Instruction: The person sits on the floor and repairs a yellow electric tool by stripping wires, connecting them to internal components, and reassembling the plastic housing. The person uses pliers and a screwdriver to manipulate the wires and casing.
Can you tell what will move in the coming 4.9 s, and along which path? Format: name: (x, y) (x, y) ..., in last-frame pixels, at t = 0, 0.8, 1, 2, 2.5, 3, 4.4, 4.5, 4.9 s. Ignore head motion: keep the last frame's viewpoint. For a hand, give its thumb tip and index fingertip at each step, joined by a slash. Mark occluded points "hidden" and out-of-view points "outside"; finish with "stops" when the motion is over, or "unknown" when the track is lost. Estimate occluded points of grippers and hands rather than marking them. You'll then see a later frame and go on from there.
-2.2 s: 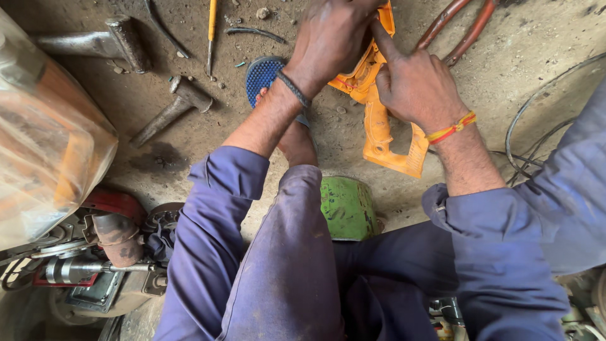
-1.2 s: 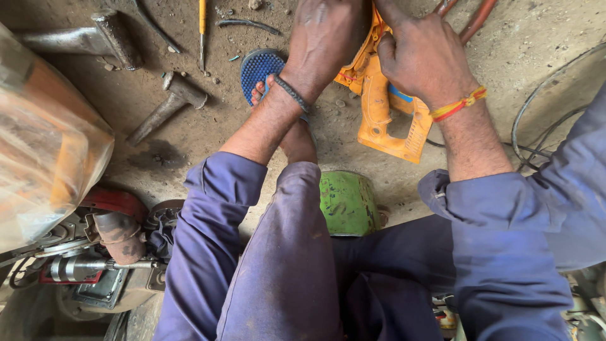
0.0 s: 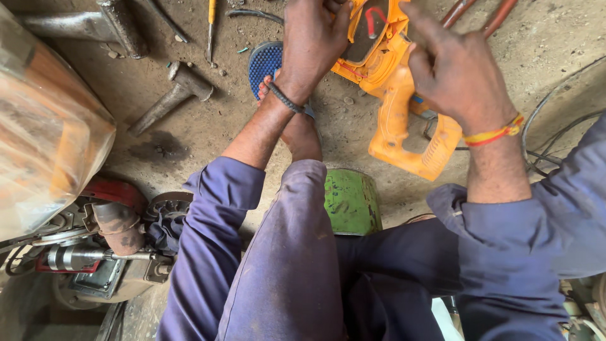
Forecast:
yellow plastic handle cover: (409, 123) (396, 118) (396, 116) (399, 111) (401, 116) (401, 116) (377, 56) (377, 48) (346, 42)
yellow electric tool body: (379, 59) (374, 60) (372, 61) (365, 61) (372, 66) (373, 67) (405, 92) (405, 92) (396, 69)
left hand: (351, 3)/(342, 5) (372, 11)/(368, 5) (372, 12)/(367, 8) (355, 0)/(346, 4) (359, 26)/(354, 30) (360, 21)/(354, 27) (354, 58)/(348, 19) (349, 50)/(338, 18) (317, 30)/(308, 27)
right hand: (416, 52)/outside (402, 51)/outside (402, 43)/outside (397, 44)/(398, 5) (400, 42)/(406, 28) (403, 43)/(406, 27) (408, 61)/(415, 26) (408, 69)/(436, 22) (372, 110)/(441, 34)

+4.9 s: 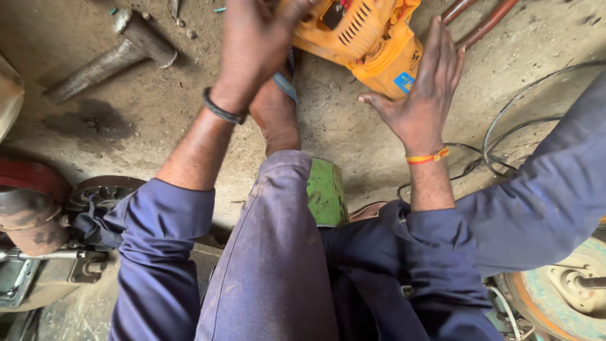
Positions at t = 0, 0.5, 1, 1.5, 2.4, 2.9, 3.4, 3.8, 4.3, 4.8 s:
yellow plastic handle cover: (341, 19) (350, 32) (359, 30) (356, 32) (361, 23) (360, 11) (353, 25) (367, 19) (448, 65) (457, 67)
yellow electric tool body: (390, 59) (390, 63) (395, 66) (397, 68) (396, 74) (394, 70) (395, 79) (406, 78) (423, 79) (399, 67)
left hand: outside (326, 20)/outside (335, 25)/outside (331, 17)/outside outside (328, 7)/outside (335, 14)/outside (347, 9)/outside (381, 22)/outside (332, 18)/(316, 1)
right hand: (355, 98)/(437, 27) (358, 96)/(419, 17) (352, 89)/(421, 6) (355, 92)/(429, 12) (349, 77)/(414, 9) (344, 69)/(404, 5) (343, 72)/(403, 9) (341, 81)/(426, 6) (461, 40)/(468, 22) (468, 34)/(474, 23)

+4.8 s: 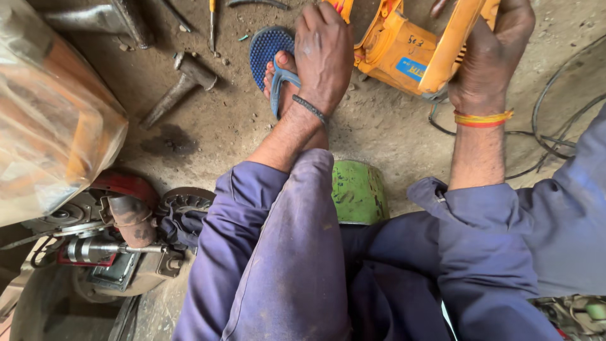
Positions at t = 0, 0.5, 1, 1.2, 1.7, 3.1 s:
yellow plastic handle cover: (456, 40) (440, 42) (359, 23) (362, 40) (285, 40) (334, 29)
yellow electric tool body: (396, 52) (388, 49) (351, 66) (351, 66) (342, 47) (341, 52)
left hand: (346, 29)/(328, 17) (360, 38)/(327, 9) (338, 29)/outside (326, 38)/(327, 15) (251, 29)/(245, 28) (313, 25)/(311, 0)
right hand: (459, 6)/outside (443, 18)/outside (401, 22)/outside outside outside outside

